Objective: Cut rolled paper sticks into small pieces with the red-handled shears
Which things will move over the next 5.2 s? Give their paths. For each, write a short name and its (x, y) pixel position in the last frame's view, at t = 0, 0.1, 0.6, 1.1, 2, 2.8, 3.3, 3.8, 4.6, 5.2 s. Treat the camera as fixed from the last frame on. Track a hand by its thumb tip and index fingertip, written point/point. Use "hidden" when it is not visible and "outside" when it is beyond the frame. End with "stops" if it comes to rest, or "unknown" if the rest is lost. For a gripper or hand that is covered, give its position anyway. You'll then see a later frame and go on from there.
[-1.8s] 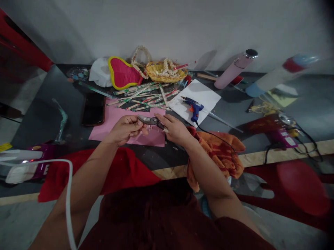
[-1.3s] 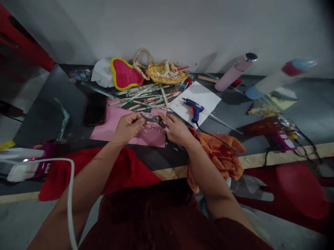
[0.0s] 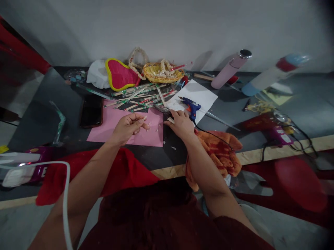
short rolled paper stick: (145, 119) (146, 119) (150, 127) (153, 127) (144, 120) (144, 119) (143, 119) (144, 120) (149, 122) (151, 124)
left hand: (146, 120)/(146, 120) (148, 121)/(146, 122) (150, 130)/(152, 129) (151, 128)/(153, 129) (144, 121)/(145, 120) (144, 122)/(145, 119) (144, 121)/(145, 119) (145, 122)/(147, 119) (148, 124)/(150, 122) (151, 126)/(153, 125)
right hand: (165, 122)/(170, 110) (166, 120)/(170, 110) (154, 125)/(155, 137) (155, 124)/(154, 135) (157, 127)/(153, 125) (169, 120)/(171, 120) (166, 120)/(170, 117) (163, 121)/(164, 117) (154, 126)/(153, 125) (152, 127)/(156, 123)

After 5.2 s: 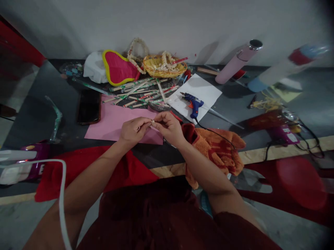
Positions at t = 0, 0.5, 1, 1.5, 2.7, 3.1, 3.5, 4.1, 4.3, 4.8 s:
left hand: (150, 123)/(153, 122) (150, 124)/(152, 122) (150, 124)/(152, 123) (150, 124)/(152, 123) (150, 124)/(150, 122) (149, 124)/(150, 123) (150, 123)/(151, 122) (150, 123)/(150, 123) (150, 123)/(150, 123) (147, 120)/(146, 119)

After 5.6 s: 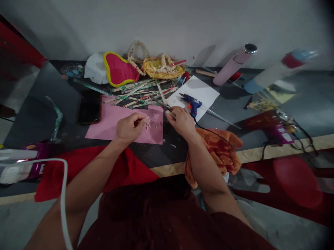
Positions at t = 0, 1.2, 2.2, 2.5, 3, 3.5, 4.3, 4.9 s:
red-handled shears: (170, 111) (158, 113) (156, 117) (156, 117) (156, 117) (156, 119) (159, 115) (161, 116)
short rolled paper stick: (147, 118) (131, 104) (136, 111) (136, 113) (137, 113) (136, 115) (139, 112) (140, 116)
left hand: (145, 120)/(145, 118) (131, 106)/(131, 107) (140, 112)/(140, 115) (140, 114)/(139, 116) (141, 113)/(140, 115) (142, 116)/(137, 120) (142, 115)/(143, 119) (142, 117)/(146, 122)
right hand: (169, 114)/(171, 115) (164, 126)/(157, 118) (164, 127)/(156, 120) (159, 125)/(158, 109) (161, 123)/(158, 112) (162, 126)/(157, 110) (162, 121)/(160, 108) (166, 122)/(160, 110)

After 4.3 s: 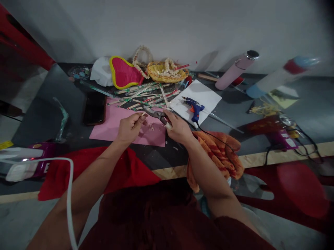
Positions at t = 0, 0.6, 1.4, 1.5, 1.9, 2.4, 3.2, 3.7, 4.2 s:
red-handled shears: (162, 118) (164, 119) (163, 119) (162, 119) (164, 119) (164, 118) (163, 119) (175, 112) (174, 113)
short rolled paper stick: (142, 115) (144, 118) (143, 115) (143, 114) (145, 117) (143, 113) (142, 114) (141, 114) (154, 123)
left hand: (145, 117)/(146, 122) (146, 119)/(149, 125) (144, 117)/(147, 120) (144, 117)/(147, 119) (146, 120)/(149, 123) (143, 117)/(147, 116) (143, 117)/(147, 118) (143, 116)/(146, 115) (150, 124)/(153, 123)
right hand: (165, 124)/(163, 110) (169, 125)/(163, 112) (168, 123)/(163, 112) (166, 124)/(163, 113) (170, 125)/(164, 112) (167, 124)/(165, 112) (166, 124)/(163, 113) (169, 120)/(174, 105) (166, 118)/(163, 122)

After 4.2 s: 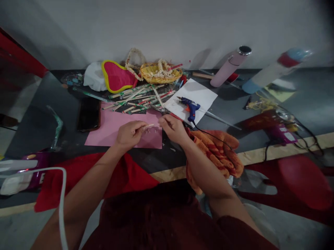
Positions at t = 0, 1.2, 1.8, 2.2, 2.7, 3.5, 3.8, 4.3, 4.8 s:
short rolled paper stick: (149, 126) (137, 117) (143, 121) (144, 122) (145, 123) (145, 124) (147, 124) (150, 126) (150, 126)
left hand: (145, 128)/(148, 126) (136, 121)/(139, 118) (141, 123)/(144, 121) (142, 124)/(145, 121) (143, 125)/(145, 122) (144, 125)/(146, 122) (145, 126)/(148, 122) (149, 127)/(151, 125) (148, 128)/(151, 126)
right hand: (160, 120)/(158, 124) (160, 122)/(158, 125) (163, 122)/(156, 121) (163, 124)/(158, 123) (161, 127)/(157, 128) (159, 131)/(156, 132) (156, 127)/(155, 128) (151, 128)/(155, 126) (150, 128)/(152, 128)

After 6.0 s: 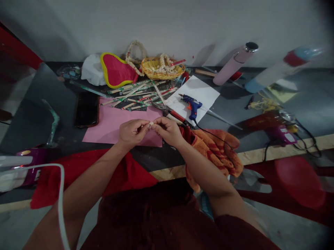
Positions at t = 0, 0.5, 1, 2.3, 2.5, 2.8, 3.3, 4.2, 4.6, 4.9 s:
red-handled shears: (170, 112) (170, 112) (170, 112) (179, 99) (178, 103) (159, 113) (157, 117) (156, 119) stops
short rolled paper stick: (150, 124) (150, 124) (142, 116) (137, 113) (135, 112) (131, 109) (133, 112) (135, 116) stops
left hand: (149, 126)/(150, 123) (149, 126)/(150, 124) (142, 119)/(143, 117) (138, 114)/(139, 115) (135, 112)/(136, 113) (131, 110)/(133, 111) (135, 113)/(137, 115) (140, 116)/(141, 120) (140, 117)/(142, 121) (140, 117)/(141, 123)
right hand: (151, 126)/(152, 127) (151, 126)/(152, 127) (155, 126)/(152, 126) (175, 115)/(176, 107) (171, 118)/(171, 116) (167, 125)/(159, 117) (165, 128)/(156, 119) (162, 128)/(155, 121) (158, 126)/(158, 108) (158, 125)/(157, 112)

